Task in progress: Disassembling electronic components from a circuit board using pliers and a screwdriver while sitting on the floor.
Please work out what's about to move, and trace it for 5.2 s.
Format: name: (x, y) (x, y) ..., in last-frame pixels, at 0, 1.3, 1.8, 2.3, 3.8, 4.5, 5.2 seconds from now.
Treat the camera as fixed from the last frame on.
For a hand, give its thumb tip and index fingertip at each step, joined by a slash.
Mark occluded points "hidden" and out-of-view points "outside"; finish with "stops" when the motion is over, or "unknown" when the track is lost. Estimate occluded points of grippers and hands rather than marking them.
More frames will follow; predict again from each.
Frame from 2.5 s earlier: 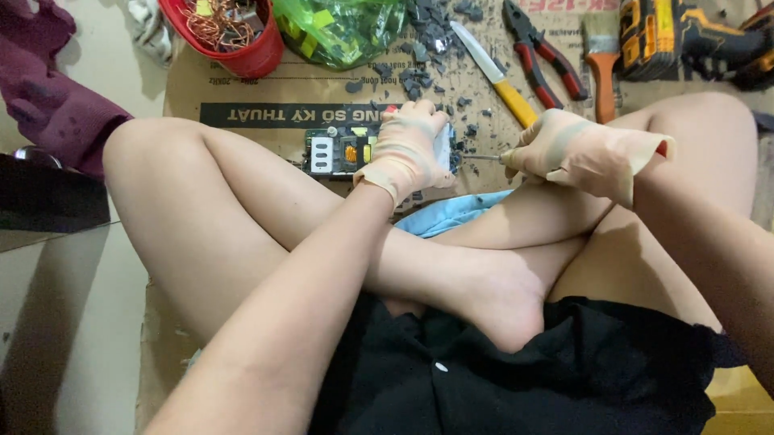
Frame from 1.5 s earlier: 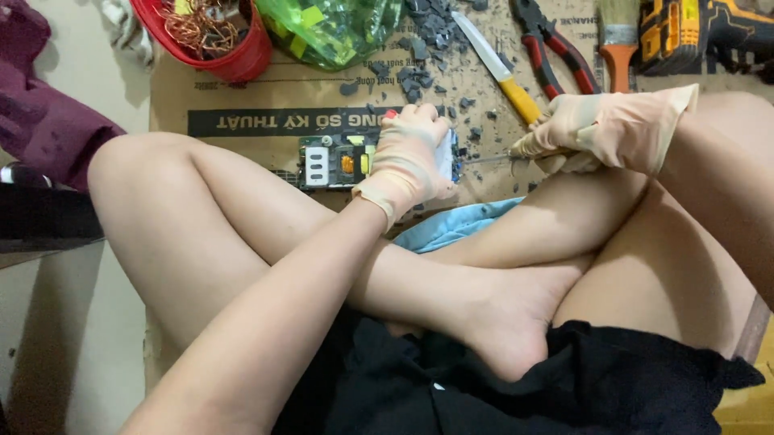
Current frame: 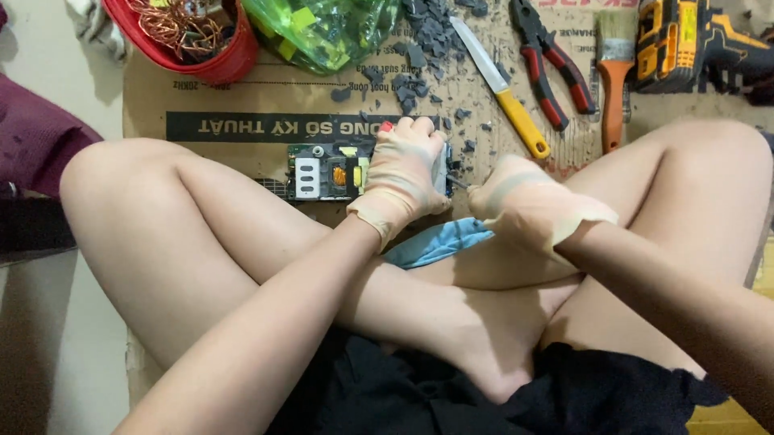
wooden-handled screwdriver: (484, 193) (471, 146) (499, 169) (524, 146) (488, 167) (488, 94) (488, 94)
red and black pliers: (547, 60) (547, 60) (547, 60) (547, 60) (547, 60) (553, 41) (576, 45)
left hand: (444, 206)/(433, 145) (448, 196)/(430, 140) (441, 186)/(430, 139) (447, 187)/(433, 139) (459, 181)/(438, 130) (452, 195)/(432, 120) (438, 179)/(430, 131)
right hand: (466, 196)/(481, 203) (465, 164)/(476, 160) (500, 173)/(513, 170) (514, 159)/(520, 167) (490, 189)/(494, 187) (541, 68)/(573, 67) (585, 84)/(576, 80)

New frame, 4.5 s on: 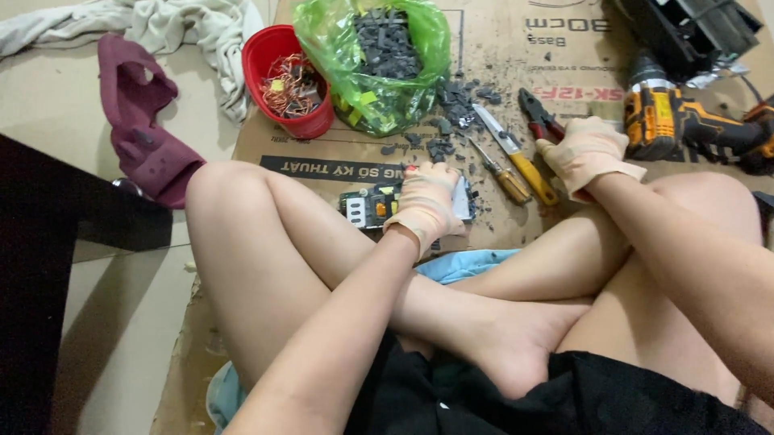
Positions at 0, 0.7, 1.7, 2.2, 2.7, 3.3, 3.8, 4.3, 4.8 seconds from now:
circuit board with metal heat sinks: (400, 203) (403, 203) (391, 190) (391, 196) (396, 194) (386, 179) (405, 195) (420, 200) (420, 200)
red and black pliers: (545, 126) (560, 124) (537, 201) (525, 180) (543, 165) (532, 221) (518, 208) (523, 238) (520, 245)
left hand: (467, 237)/(452, 178) (456, 223)/(450, 185) (432, 205)/(440, 183) (433, 210)/(440, 200) (444, 200)/(448, 193) (455, 174)/(439, 125) (456, 190)/(464, 171) (477, 151)/(484, 154) (437, 144)/(428, 139)
right hand: (537, 142)/(565, 145) (572, 151)/(564, 148) (578, 208)/(575, 215) (543, 172)/(538, 171) (590, 141)/(580, 144) (596, 251)/(563, 251) (555, 262)/(505, 247) (542, 273)/(474, 263) (530, 253)/(493, 263)

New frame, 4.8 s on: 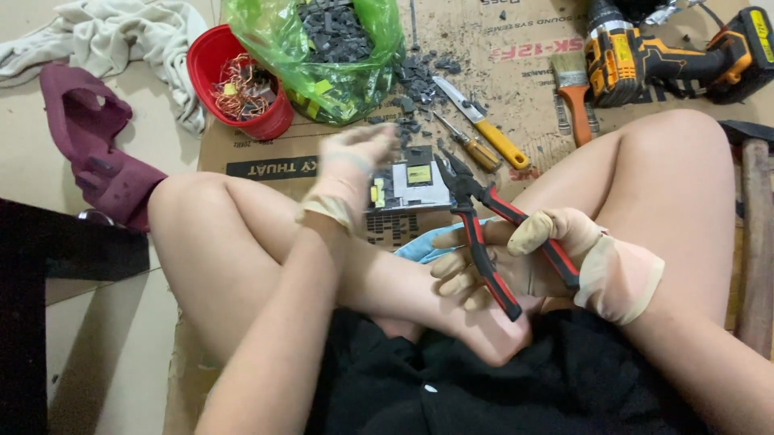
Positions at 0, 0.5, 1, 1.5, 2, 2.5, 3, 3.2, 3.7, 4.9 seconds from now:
circuit board with metal heat sinks: (382, 187) (382, 187) (378, 189) (369, 181) (371, 182) (379, 187) (383, 186) (381, 187) (381, 188) (398, 185)
red and black pliers: (490, 222) (487, 214) (505, 194) (515, 177) (501, 181) (500, 178) (516, 183) (520, 175) (505, 182) (489, 174)
left hand: (394, 130)/(385, 127) (314, 113)/(285, 91) (426, 195)/(424, 170) (428, 187)/(427, 138) (425, 171)/(424, 149) (432, 179)/(426, 157) (436, 176)/(435, 153) (434, 169)/(435, 148) (433, 171)/(434, 150) (453, 174)/(445, 146)
right hand: (501, 229)/(467, 244) (507, 237)/(444, 228) (521, 200)/(525, 197) (551, 206)/(552, 211) (498, 201)/(548, 188) (509, 212)/(540, 186) (532, 212)/(536, 203) (539, 203)/(546, 204) (533, 204)/(541, 212) (508, 185)/(519, 178)

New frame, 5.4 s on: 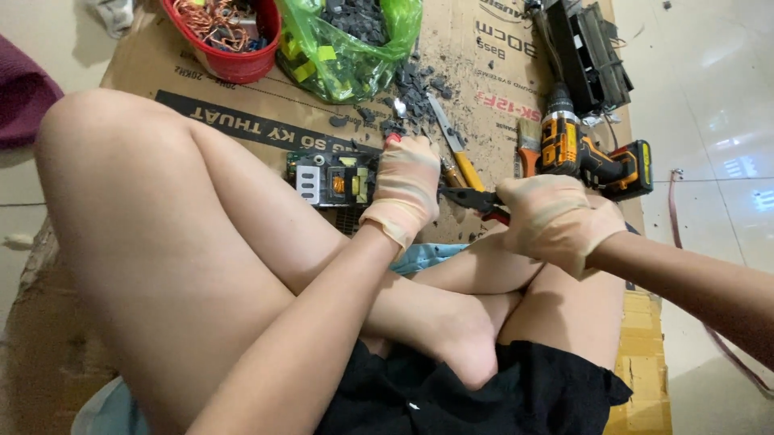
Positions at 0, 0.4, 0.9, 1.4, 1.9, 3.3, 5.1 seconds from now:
circuit board with metal heat sinks: (363, 179) (364, 178) (361, 176) (367, 183) (363, 184) (349, 200) (350, 200)
red and black pliers: (497, 207) (514, 210) (490, 203) (481, 209) (487, 204) (514, 162) (458, 185)
left hand: (414, 189)/(424, 160) (416, 181)/(426, 156) (426, 160)/(423, 154) (433, 155)/(427, 153) (424, 155)/(424, 155) (407, 206)/(401, 181) (400, 236)/(404, 176)
right hand: (522, 223)/(527, 212) (529, 224)/(530, 218) (519, 232)/(534, 237) (497, 229)/(511, 232) (513, 226)/(519, 228) (525, 177)/(535, 163) unknown

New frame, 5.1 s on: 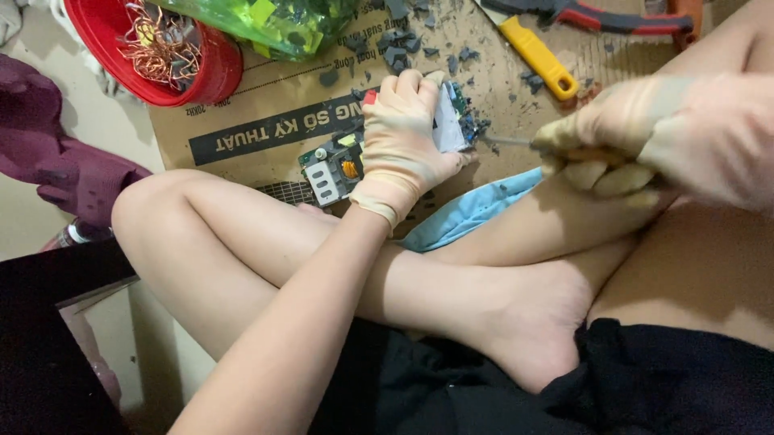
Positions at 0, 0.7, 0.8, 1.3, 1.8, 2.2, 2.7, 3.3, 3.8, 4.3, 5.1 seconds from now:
circuit board with metal heat sinks: (385, 147) (382, 157) (378, 159) (371, 167) (371, 163) (370, 169) (376, 172) (386, 172) stops
wooden-handled screwdriver: hidden hidden hidden (494, 134) (492, 134) (493, 116) (483, 160) (479, 189) (507, 168) (473, 185) (476, 180)
left hand: (471, 154)/(439, 76) (461, 167)/(433, 102) (457, 170)/(431, 98) (441, 158)/(425, 108) (443, 150)/(426, 109) (455, 172)/(429, 110) (460, 173)/(431, 115) (464, 171)/(440, 117) (451, 161)/(435, 118) (463, 176)/(437, 121) (452, 173)/(434, 111)

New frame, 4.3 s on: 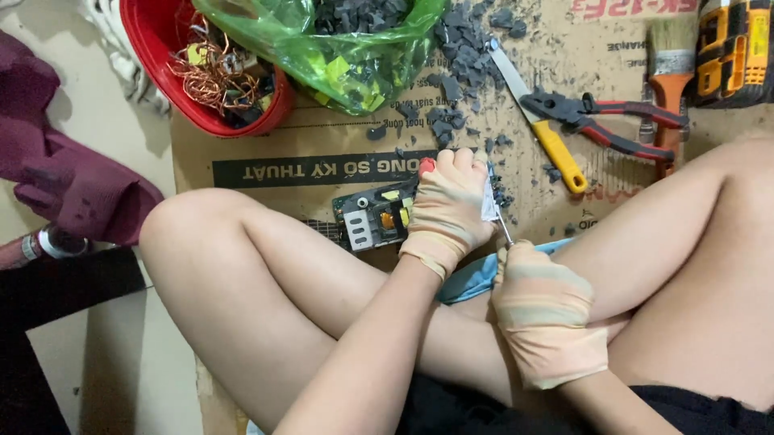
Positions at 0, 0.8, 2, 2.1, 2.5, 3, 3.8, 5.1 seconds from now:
wooden-handled screwdriver: (510, 244) (509, 237) (495, 232) (502, 238) (514, 239) (535, 237) (546, 181) (520, 186)
left hand: (492, 225)/(478, 170) (482, 221)/(477, 161) (476, 172)/(479, 166) (477, 195)/(475, 171) (485, 217)/(476, 174) (489, 217)/(477, 172) (493, 226)/(475, 167) (484, 223)/(477, 163)
right hand: (501, 242)/(514, 258) (497, 237)/(510, 249) (484, 223)/(477, 256) (493, 224)/(484, 260) (513, 226)/(510, 255) (536, 213)/(531, 238) (513, 198)/(531, 207) (503, 207)/(523, 195)

